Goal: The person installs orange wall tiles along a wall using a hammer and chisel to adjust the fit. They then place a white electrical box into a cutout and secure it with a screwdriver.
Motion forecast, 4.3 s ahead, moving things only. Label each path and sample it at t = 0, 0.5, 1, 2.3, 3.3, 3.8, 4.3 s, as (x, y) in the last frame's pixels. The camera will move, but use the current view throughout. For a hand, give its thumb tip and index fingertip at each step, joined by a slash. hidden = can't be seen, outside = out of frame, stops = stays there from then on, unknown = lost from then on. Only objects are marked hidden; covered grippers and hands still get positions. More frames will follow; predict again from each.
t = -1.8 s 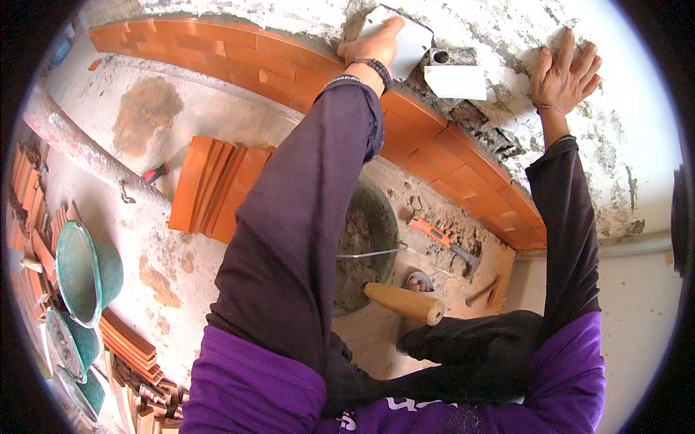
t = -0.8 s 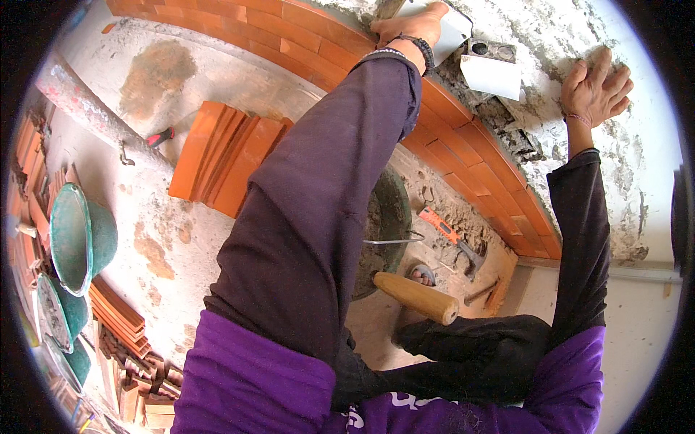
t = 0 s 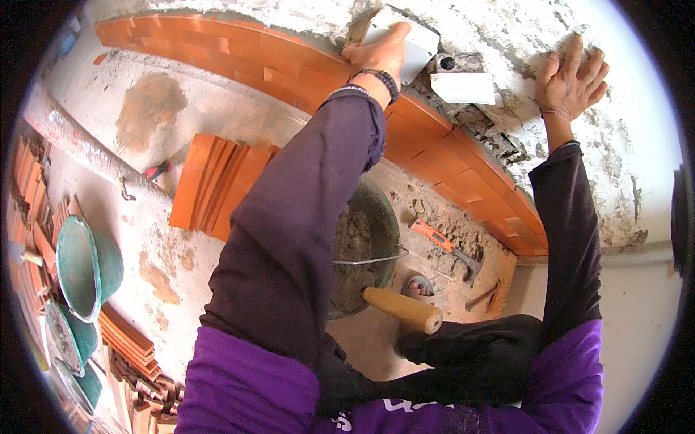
white plastic junction box: (404, 46) (395, 50) (390, 52) (386, 48) (392, 47) (406, 48) (408, 43)
left hand: (402, 29)/(364, 44) (395, 30)/(372, 41) (386, 35)/(379, 39) (374, 37)/(370, 45) (341, 17)/(359, 43) (364, 7)/(365, 24) (426, 27)/(373, 52)
right hand: (552, 52)/(576, 34) (550, 55)/(572, 36) (551, 57)/(570, 37) (556, 63)/(561, 48) (556, 59)/(561, 42) (555, 58)/(567, 39) (555, 59)/(570, 40)

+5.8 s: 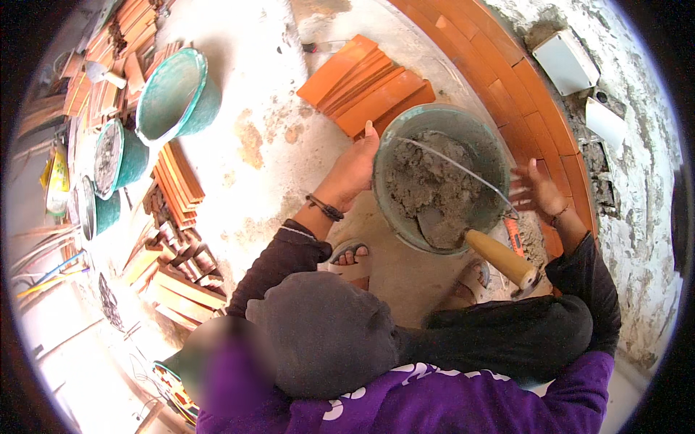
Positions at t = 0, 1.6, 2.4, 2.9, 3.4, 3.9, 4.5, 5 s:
green mortar bucket with trowel: (442, 179) (178, 174) stops
claw hammer with orange handle: (515, 237) (524, 252) (520, 260) (520, 260) (512, 263) (506, 289) (564, 337) (585, 268)
steel chisel: hidden (530, 315) (513, 315) (516, 315) (566, 191) (563, 135) (552, 141) (554, 135)
left hand: (368, 120)/(391, 154) (324, 277)/(317, 228) (488, 197)/(486, 175) (524, 255)/(512, 245) (517, 164)/(506, 176) (546, 118)/(540, 127) (571, 138)/(568, 146) (573, 125)/(575, 138)
right hand: (535, 157)/(515, 170) (501, 264)/(512, 254) (496, 303)/(500, 313) (494, 317)/(487, 317) (502, 252)/(499, 248) (496, 280)/(499, 277) (533, 352)/(558, 345) (563, 292)/(568, 291)

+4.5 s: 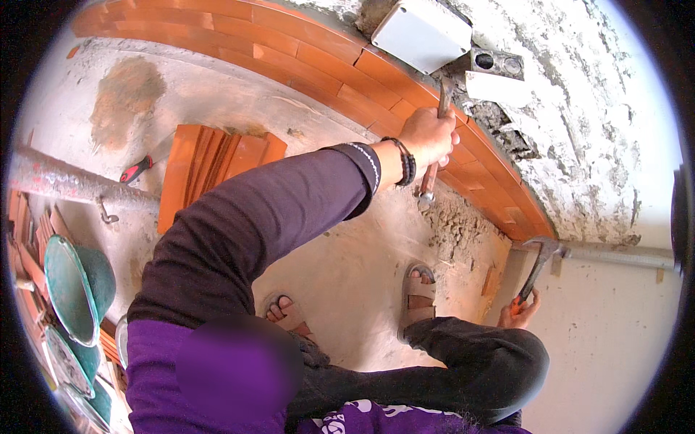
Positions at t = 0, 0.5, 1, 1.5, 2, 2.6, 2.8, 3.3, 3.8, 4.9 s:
claw hammer with orange handle: (533, 277) (524, 238) (470, 283) (487, 233) (497, 265) (497, 251) (494, 254) (485, 265) (486, 282) (501, 264)
steel chisel: (435, 143) (435, 126) (460, 124) (457, 123) (468, 126) (466, 127) (463, 126) (452, 130) (451, 128) (476, 142)
left hand: (456, 117)/(456, 126) (452, 96)/(460, 110) (473, 108)/(473, 113) (475, 107)/(474, 108) (471, 101)/(475, 110) (471, 96)/(477, 106) (467, 88)/(476, 105) (456, 98)/(461, 107) (453, 102)/(459, 108) (461, 104)/(475, 124)
right hand: (512, 307)/(531, 289) (509, 281)/(514, 276) (468, 281)/(480, 268) (493, 237)/(505, 235) (498, 231)/(507, 236) (501, 228)/(510, 236) (496, 236)/(508, 244) (483, 246)/(498, 253) (482, 251)/(500, 258) (490, 261)/(495, 259)

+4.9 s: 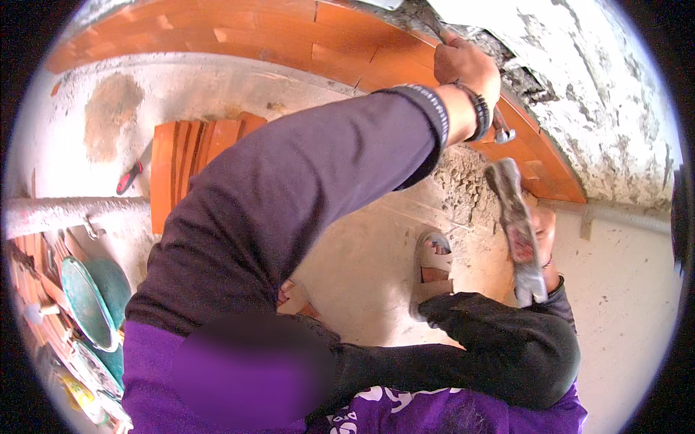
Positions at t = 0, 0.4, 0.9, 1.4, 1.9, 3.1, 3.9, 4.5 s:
claw hammer with orange handle: (521, 228) (546, 206) (507, 195) (488, 168) (528, 210) (510, 197) (494, 171) (512, 193)
steel chisel: (469, 78) (481, 110) (477, 94) (483, 81) (498, 78) (476, 69) (492, 64) (466, 104)
left hand: (445, 38)/(468, 61) (471, 59)/(481, 83) (447, 35)/(472, 55) (460, 41)/(471, 58) (479, 50)/(480, 55) (450, 33)/(459, 48) (471, 33)/(473, 44) (454, 73)/(458, 92)
right hand: (507, 225)/(514, 223) (522, 215)/(513, 216) (500, 200)/(486, 203) (479, 179)/(471, 175) (491, 187)/(489, 194) (481, 183)/(481, 190) (480, 179)/(476, 181) (483, 189)/(484, 193)

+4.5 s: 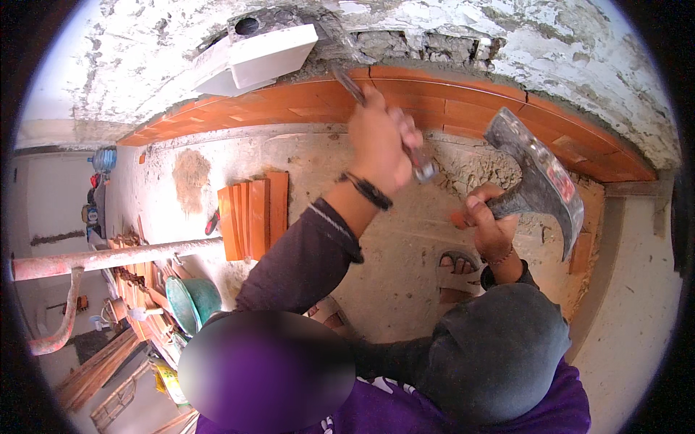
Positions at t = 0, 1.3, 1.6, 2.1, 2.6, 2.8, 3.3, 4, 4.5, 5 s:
white plastic junction box: (214, 72) (212, 68) (231, 72) stops
metal outlet box with white faceplate: (270, 48) (270, 48) (270, 48) (262, 46) (246, 60) (262, 65) (322, 135) (311, 121) stops
claw hammer with orange handle: (518, 197) (436, 243) (433, 245) (429, 249) (428, 247) (430, 244) (440, 243) (455, 232) (468, 236) (616, 240)
steel chisel: (382, 122) (375, 230) (375, 230) (375, 230) (375, 230) (375, 230) (375, 230) (375, 230) (383, 229) (362, 111)
left hand: (376, 89)/(387, 107) (209, 63)/(242, 51) (197, 78)/(196, 76) (274, 66)/(236, 23) (259, 81)/(235, 26) (276, 97)/(253, 33) (318, 167)/(333, 143) (375, 176)/(376, 161) (381, 247)/(374, 241) (367, 113)/(370, 106)
right hand: (471, 201)/(475, 206) (442, 268)/(453, 265) (439, 269)/(448, 268) (438, 272)/(440, 266) (434, 269)/(439, 266) (436, 266)/(445, 267) (441, 265)/(449, 267) (452, 257)/(456, 263) (462, 260)/(465, 265) (550, 243)/(556, 252)

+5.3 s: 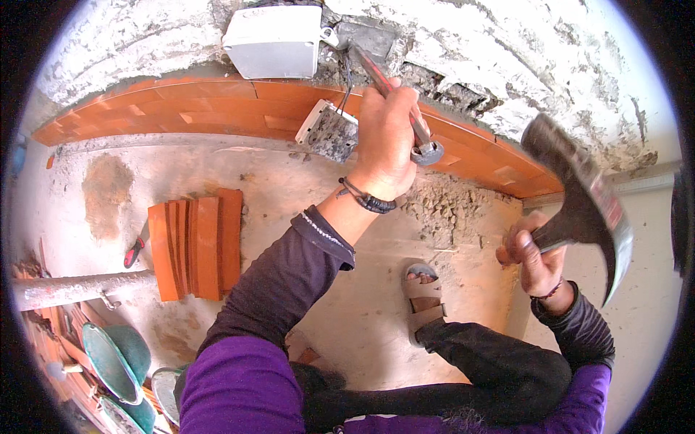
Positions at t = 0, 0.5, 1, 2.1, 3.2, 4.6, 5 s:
white plastic junction box: (274, 43) (274, 43) (274, 43) (274, 43) (274, 43) (277, 43) (290, 60)
claw hammer with orange handle: (559, 226) (514, 256) (509, 293) (476, 203) (432, 243) (437, 250) (437, 250)
steel chisel: (393, 103) (378, 94) (376, 94) (391, 81) (349, 245) (335, 253) (335, 253)
left hand: (407, 88)/(405, 96) (392, 80)/(389, 84) (391, 77)/(392, 77) (401, 62)/(405, 86) (348, 262)/(338, 251) (260, 20)/(277, 23) (260, 15)/(279, 20)
right hand: (521, 236)/(520, 237) (484, 259)/(492, 253) (481, 250)/(496, 251) (479, 212)/(482, 200) (441, 261)/(447, 258) (339, 39)/(339, 28) (341, 38)/(346, 32)

